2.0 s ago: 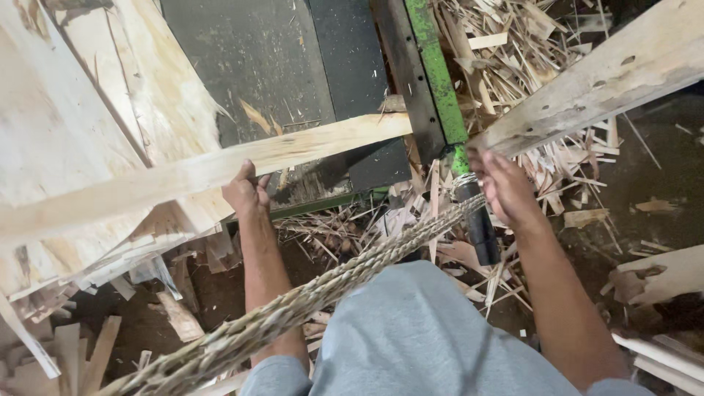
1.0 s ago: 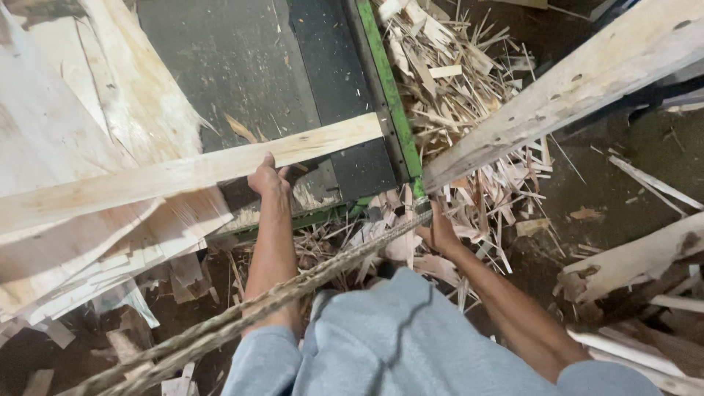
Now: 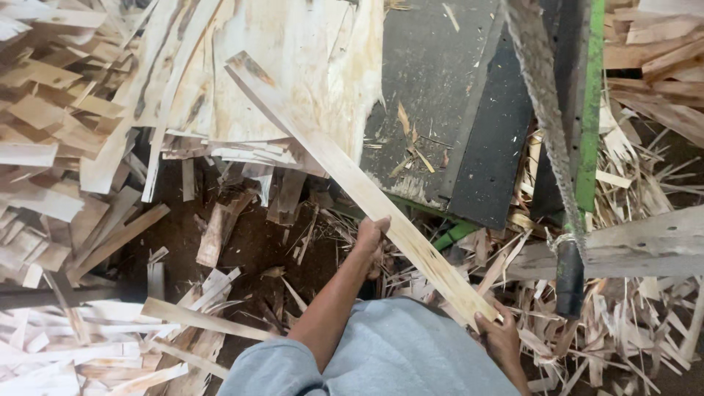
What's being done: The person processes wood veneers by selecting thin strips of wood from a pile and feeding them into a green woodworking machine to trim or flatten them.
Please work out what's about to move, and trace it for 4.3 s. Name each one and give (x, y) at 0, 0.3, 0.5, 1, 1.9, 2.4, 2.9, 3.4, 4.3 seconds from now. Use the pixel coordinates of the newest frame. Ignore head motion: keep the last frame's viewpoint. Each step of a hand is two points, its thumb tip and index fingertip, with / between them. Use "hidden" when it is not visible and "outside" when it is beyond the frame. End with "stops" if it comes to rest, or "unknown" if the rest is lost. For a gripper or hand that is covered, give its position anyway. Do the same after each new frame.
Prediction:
long narrow veneer strip: (363, 192) (356, 187) (345, 174) (94, 73) hidden hidden hidden hidden hidden
long irregular veneer piece with brown edge: (359, 72) (359, 72) (359, 72) (359, 72) (359, 72) (359, 72) (366, 83) (362, 72) (363, 85)
left hand: (388, 216)/(388, 213) (386, 221)/(383, 215) (377, 215)/(376, 210) (61, 101)/(65, 89) (337, 181)/(343, 187) (338, 184)/(343, 188) (330, 194)/(338, 196) (315, 212)/(323, 213) (325, 208)/(330, 207)
right hand: (478, 313)/(491, 304) (461, 316)/(465, 304) (453, 301)/(453, 290) (300, 150)/(299, 137) (357, 262)/(359, 261) (369, 214)/(376, 209) (341, 183)/(365, 165) (327, 182)/(348, 157) (338, 170)/(351, 148)

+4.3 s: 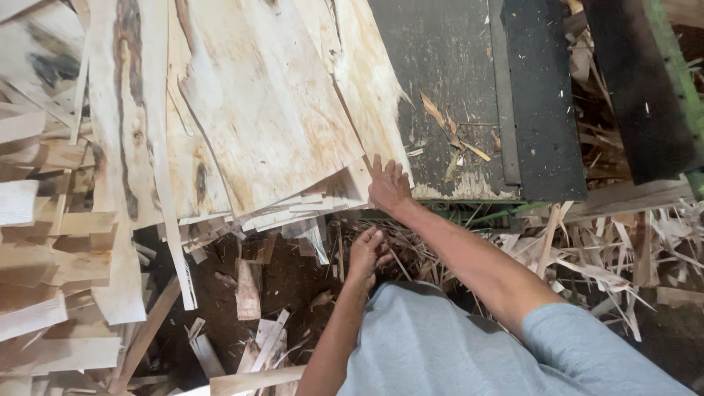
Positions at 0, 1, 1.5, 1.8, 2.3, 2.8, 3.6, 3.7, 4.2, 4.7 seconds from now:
green cutter blade lever with black handle: (663, 72) (663, 72) (663, 72) (663, 72) (663, 72) (655, 55) (697, 54) (698, 58) (697, 67) (699, 65)
long irregular veneer piece with brown edge: (368, 77) (480, 106) (521, 144) (569, 145) (572, 141) (557, 145) (599, 144) (599, 146) (596, 150) (593, 147)
left hand: (380, 233)/(380, 227) (447, 214)/(442, 211) (487, 188)/(477, 179) (542, 193)/(535, 169) (527, 199)/(519, 196) (528, 214)/(517, 190) (558, 220)/(546, 200) (559, 224)/(549, 205) (562, 223)/(547, 205) (556, 213)/(538, 188)
right hand: (377, 185)/(382, 155) (517, 243)/(511, 234) (572, 295)/(565, 275) (582, 308)/(573, 286) (574, 304)/(569, 284) outside/(675, 250) outside outside outside outside

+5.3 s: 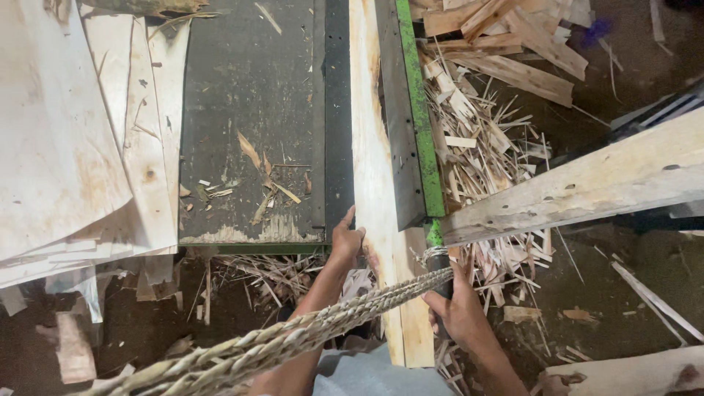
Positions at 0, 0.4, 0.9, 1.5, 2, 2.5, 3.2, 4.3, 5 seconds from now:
green cutter blade lever with black handle: (416, 110) (412, 121) (405, 129) (401, 128) (410, 134) (418, 132) (408, 126) (413, 129) (417, 133)
long irregular veneer piece with brown edge: (374, 176) (372, 176) (368, 182) (370, 171) (372, 175) (378, 174) (376, 166) stops
left hand: (364, 229)/(355, 205) (364, 230)/(356, 207) (363, 232)/(353, 210) (360, 225)/(354, 195) (360, 215)/(360, 206) (366, 209)/(365, 188) (369, 215)/(365, 203) (365, 208)/(365, 198) (368, 223)/(359, 199)
right hand: (424, 292)/(429, 270) (425, 292)/(433, 267) (415, 290)/(425, 270) (411, 288)/(421, 269) (416, 288)/(427, 269) (428, 287)/(445, 260) (415, 288)/(428, 275) (420, 288)/(431, 275) (393, 288)/(376, 291)

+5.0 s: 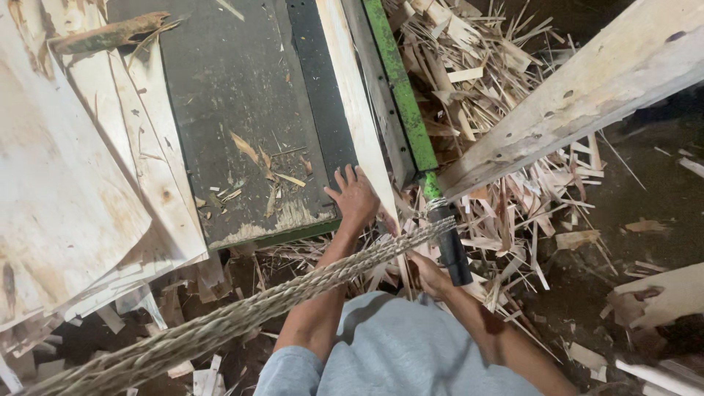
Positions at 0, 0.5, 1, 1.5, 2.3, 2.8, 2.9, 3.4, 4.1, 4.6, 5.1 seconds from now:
long irregular veneer piece with brown edge: (363, 126) (358, 130) (357, 125) (349, 127) (330, 126) (320, 139) (317, 144) (321, 169) (302, 196) (289, 230) (121, 161)
short tapered veneer offcut: hidden hidden hidden hidden (461, 272) (452, 262) (444, 258) (464, 73) (191, 119) stops
left hand: (367, 190)/(354, 169) (374, 186)/(356, 175) (364, 170)/(364, 168) (354, 184)/(356, 185) (333, 201)/(331, 195) (302, 255)/(302, 248) (294, 262)/(295, 255) (275, 294)/(277, 286) (208, 327)/(213, 316) (154, 335)/(157, 325) (238, 269)/(240, 261)
right hand: (409, 249)/(395, 255) (425, 263)/(432, 252) (426, 268)/(433, 259) (416, 283)/(420, 262) (470, 266)/(471, 259) (459, 252)/(456, 245) (449, 255)/(451, 247) (468, 155)/(480, 152) (396, 216)/(406, 197) (333, 210)/(320, 201) (233, 201)/(250, 203)

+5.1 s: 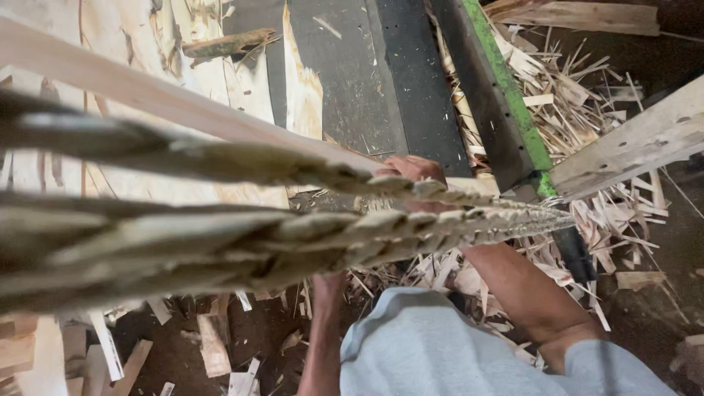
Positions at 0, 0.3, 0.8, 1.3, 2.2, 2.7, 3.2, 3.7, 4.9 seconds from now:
green cutter blade lever with black handle: (506, 88) (506, 88) (506, 88) (506, 88) (516, 75) (510, 80) (498, 94) (496, 100) (505, 97)
long irregular veneer piece with brown edge: (264, 134) (319, 123) (418, 155) (447, 159) (456, 110) (456, 116) (454, 121) (454, 126) (434, 118)
left hand: (343, 254)/(341, 247) (397, 222)/(392, 217) (423, 170)/(426, 169) (460, 262)/(459, 267) (465, 197)/(443, 168) (470, 191)/(448, 159) (462, 187)/(444, 155) (459, 184)/(446, 158) (440, 199)/(423, 174)
right hand: (379, 176)/(389, 181) (374, 160)/(389, 151) (487, 242)/(485, 232) (490, 234)/(499, 230) (547, 238)/(555, 206) (543, 234)/(562, 198) (528, 239)/(541, 209) (527, 241)/(536, 221) (537, 229)/(544, 212)

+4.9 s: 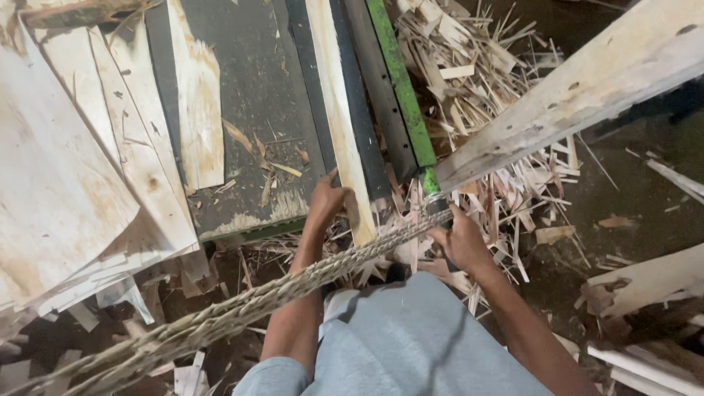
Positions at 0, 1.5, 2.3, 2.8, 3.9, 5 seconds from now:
green cutter blade lever with black handle: (400, 88) (398, 72) (398, 93) (399, 96) (385, 82) (385, 82)
long irregular veneer piece with brown edge: (337, 110) (281, 157) (167, 190) (168, 155) (155, 157) (315, 136)
left hand: (346, 196)/(332, 168) (253, 224)/(271, 226) (93, 203)/(46, 208) (87, 160)/(53, 157) (105, 132)/(107, 129) (334, 159)/(324, 156)
right hand: (427, 228)/(436, 210) (448, 217)/(428, 213) (431, 236)/(437, 210) (426, 235)/(438, 217) (404, 240)/(419, 212) (378, 267)/(377, 255)

